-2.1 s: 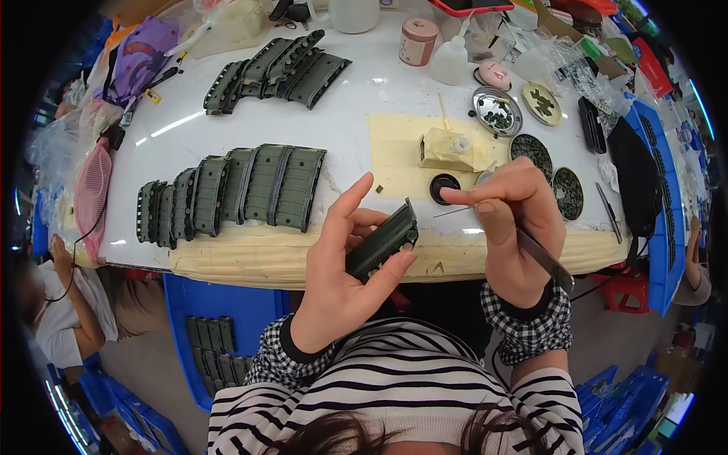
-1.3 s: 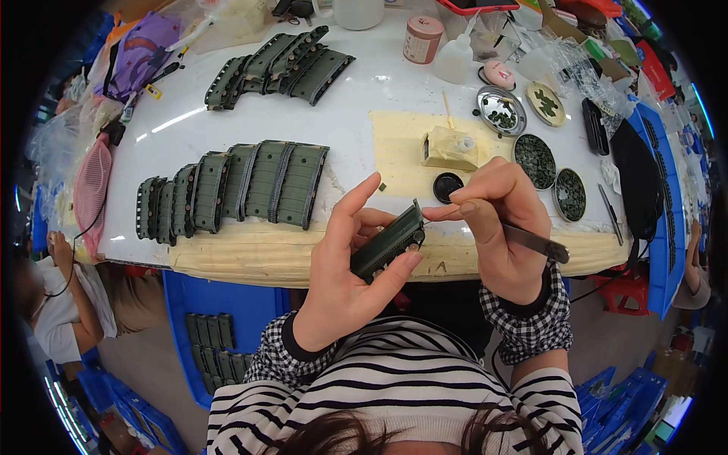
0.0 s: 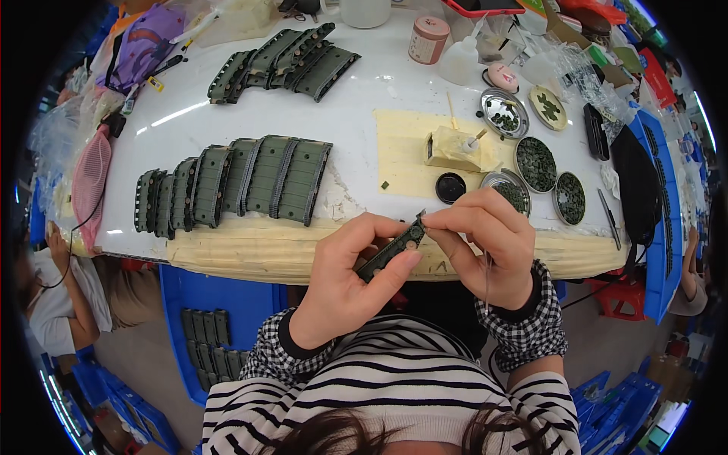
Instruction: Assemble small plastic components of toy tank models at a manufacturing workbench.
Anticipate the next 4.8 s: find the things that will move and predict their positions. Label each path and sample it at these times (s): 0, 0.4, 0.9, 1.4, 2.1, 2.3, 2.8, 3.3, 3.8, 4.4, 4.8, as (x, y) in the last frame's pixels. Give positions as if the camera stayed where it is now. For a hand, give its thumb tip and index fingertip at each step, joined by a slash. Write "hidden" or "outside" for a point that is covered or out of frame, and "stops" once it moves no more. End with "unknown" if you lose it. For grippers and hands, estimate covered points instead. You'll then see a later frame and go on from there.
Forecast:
metal tweezers: (488, 257) (490, 255) (510, 266) (516, 269) (519, 277) (515, 291) (549, 278) (546, 207) (542, 203) (541, 199) (522, 243)
green toy tank hull: (390, 250) (395, 247) (414, 241) (315, 212) (275, 175) stops
green toy tank hull: (223, 77) (223, 77) (223, 77) (223, 77) (223, 77) (227, 79) (166, 89) (384, 220) (386, 224) (392, 224) (427, 241)
left hand: (412, 261)/(404, 234) (410, 258)/(408, 243) (375, 248)/(410, 216) (347, 226)/(302, 170) (225, 72)/(214, 59) (234, 73)/(219, 47) (165, 98)/(174, 77) (381, 216)/(390, 185) (383, 222)/(364, 164) (383, 219)/(401, 227) (411, 220)/(438, 238)
right hand: (437, 230)/(435, 217) (438, 231)/(435, 215) (461, 236)/(463, 219) (474, 246)/(477, 239) (476, 256)/(479, 248) (470, 270)/(475, 260) (599, 286)/(516, 257) (518, 196)/(515, 192) (518, 190)/(513, 183) (519, 187)/(514, 181) (483, 246)/(471, 231)

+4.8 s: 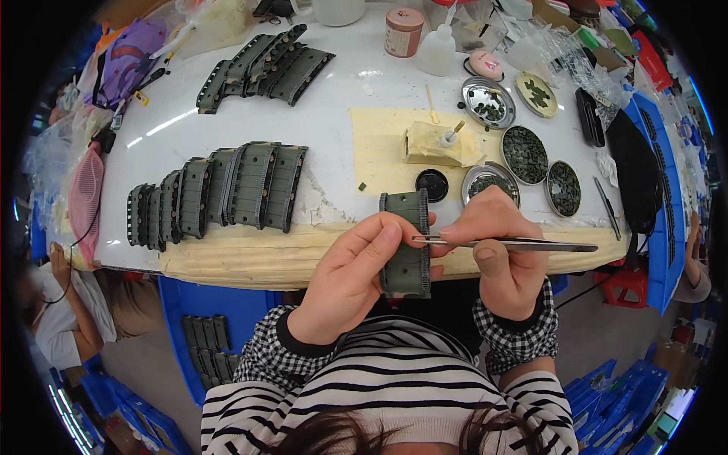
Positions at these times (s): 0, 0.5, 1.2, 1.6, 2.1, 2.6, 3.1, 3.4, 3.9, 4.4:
metal tweezers: (504, 243) (491, 263) (486, 273) (484, 274) (494, 208) (488, 205) (499, 266) (489, 260) stops
green toy tank hull: (405, 243) (401, 247) (400, 247) (397, 242) (348, 225) (341, 234) (344, 228) stops
left hand: (387, 222)/(418, 240) (380, 220)/(398, 252) (380, 218)/(398, 250) (377, 224)/(399, 239) (350, 230)/(358, 179) (329, 227)/(345, 189) (346, 220)/(349, 189) (347, 220)/(350, 189) stops
right hand: (461, 248)/(448, 232) (434, 281)/(430, 247) (425, 292)/(421, 250) (426, 282)/(419, 249) (460, 195)/(453, 190) (451, 195)/(447, 186) (456, 269)/(437, 247) (441, 260)/(424, 242) stops

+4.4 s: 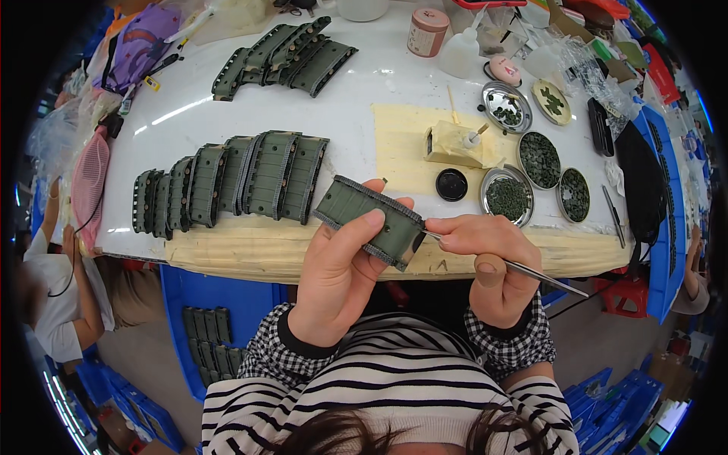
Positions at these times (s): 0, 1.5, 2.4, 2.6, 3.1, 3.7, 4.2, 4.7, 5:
metal tweezers: (506, 263) (488, 285) (476, 290) (474, 291) (467, 292) (561, 231) (544, 202) (530, 266) (476, 311)
green toy tank hull: (370, 222) (368, 223) (365, 224) (362, 225) (358, 223) (364, 234) (389, 240) (412, 242) (420, 241)
left hand: (372, 213)/(376, 184) (360, 216)/(370, 182) (359, 217)/(367, 183) (359, 217)/(365, 182) (355, 216)/(361, 181) (361, 232)/(374, 191) (396, 252)/(386, 188) (408, 230)/(425, 242) (415, 227)/(425, 253)
right hand: (461, 258)/(448, 238) (447, 284)/(440, 252) (433, 284)/(432, 248) (437, 273)/(435, 245) (430, 271)/(429, 240) (548, 210)/(528, 196) (516, 188)/(513, 182) (485, 255)/(492, 229) (433, 308)/(438, 266)

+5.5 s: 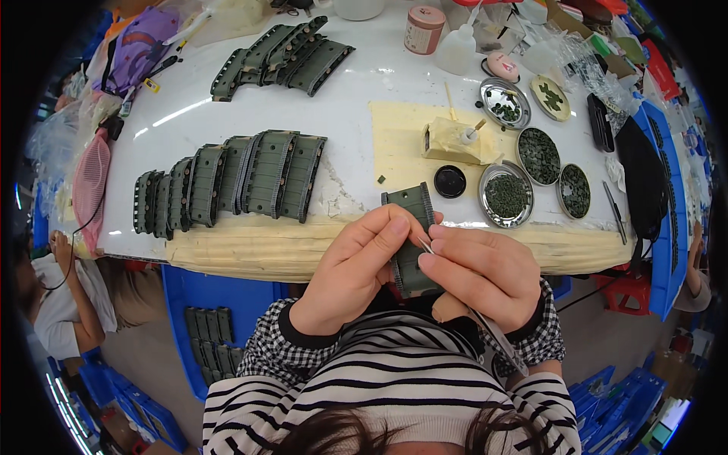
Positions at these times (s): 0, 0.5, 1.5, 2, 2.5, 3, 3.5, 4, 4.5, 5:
metal tweezers: (474, 308) (470, 308) (540, 228) (503, 202) (526, 269) (485, 286) (482, 283) (472, 295) (470, 298) (537, 264)
green toy tank hull: (412, 240) (413, 243) (398, 240) (354, 232) (360, 216) (363, 215) (364, 215) (361, 215) (361, 215) (360, 203)
left hand: (395, 216)/(417, 243) (398, 220)/(417, 244) (402, 246)/(391, 171) (355, 232)/(347, 188) (350, 198)/(353, 174) (359, 197)/(357, 176) (362, 198)/(363, 175) (358, 198)/(360, 173) (356, 198)/(359, 172) (297, 190)/(349, 156)
right hand: (423, 307)/(431, 259) (421, 306)/(426, 262) (504, 208)/(489, 200) (467, 188)/(467, 183) (492, 266)/(474, 240) (439, 280)/(427, 261) (435, 282)/(425, 259) (420, 299)/(414, 265) (420, 301)/(412, 265) (564, 286)/(496, 243)

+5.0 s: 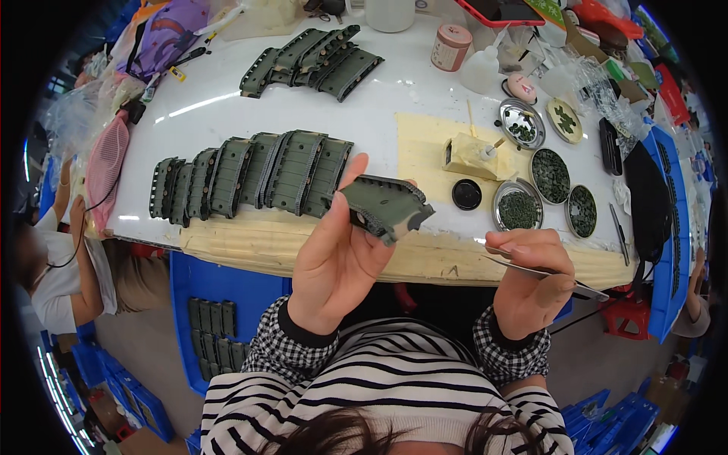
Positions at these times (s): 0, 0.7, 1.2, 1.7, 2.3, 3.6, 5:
metal tweezers: (545, 273) (521, 285) (532, 284) (509, 302) (506, 302) (494, 315) hidden
green toy tank hull: (383, 207) (407, 201) (412, 212) (397, 224) (397, 225) (396, 218) (396, 216)
left hand: (327, 188)/(375, 162) (357, 187)/(436, 200) (363, 196)/(407, 168) (376, 235)/(372, 144) (377, 238)/(371, 144) (381, 235)/(359, 139) (379, 229)/(359, 141)
right hand: (569, 294)/(508, 252) (511, 290)/(482, 249) (516, 292)/(502, 225) (469, 298)/(468, 267) (469, 296)/(464, 266) (450, 337)/(451, 281) unknown

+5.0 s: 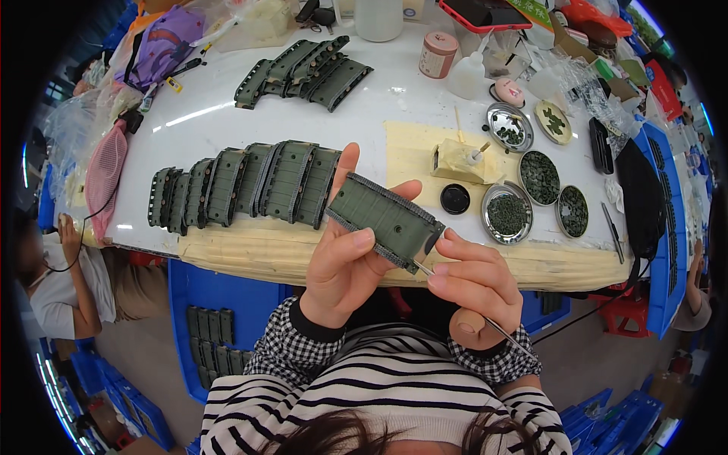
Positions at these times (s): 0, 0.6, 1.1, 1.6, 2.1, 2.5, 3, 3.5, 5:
metal tweezers: hidden (506, 295) (502, 297) (498, 296) (475, 304) (476, 304) (472, 306) (520, 289) (562, 258)
green toy tank hull: (384, 222) (403, 201) (399, 195) (400, 197) (386, 211) (379, 214) (380, 218) (392, 203) (417, 311)
left hand: (367, 234)/(349, 150) (348, 188)/(416, 181) (353, 185)/(420, 188) (357, 187)/(421, 189) (339, 198)/(373, 175) (336, 201)/(365, 176) (331, 209)/(369, 178) (337, 192)/(400, 191) (406, 316)/(438, 306)

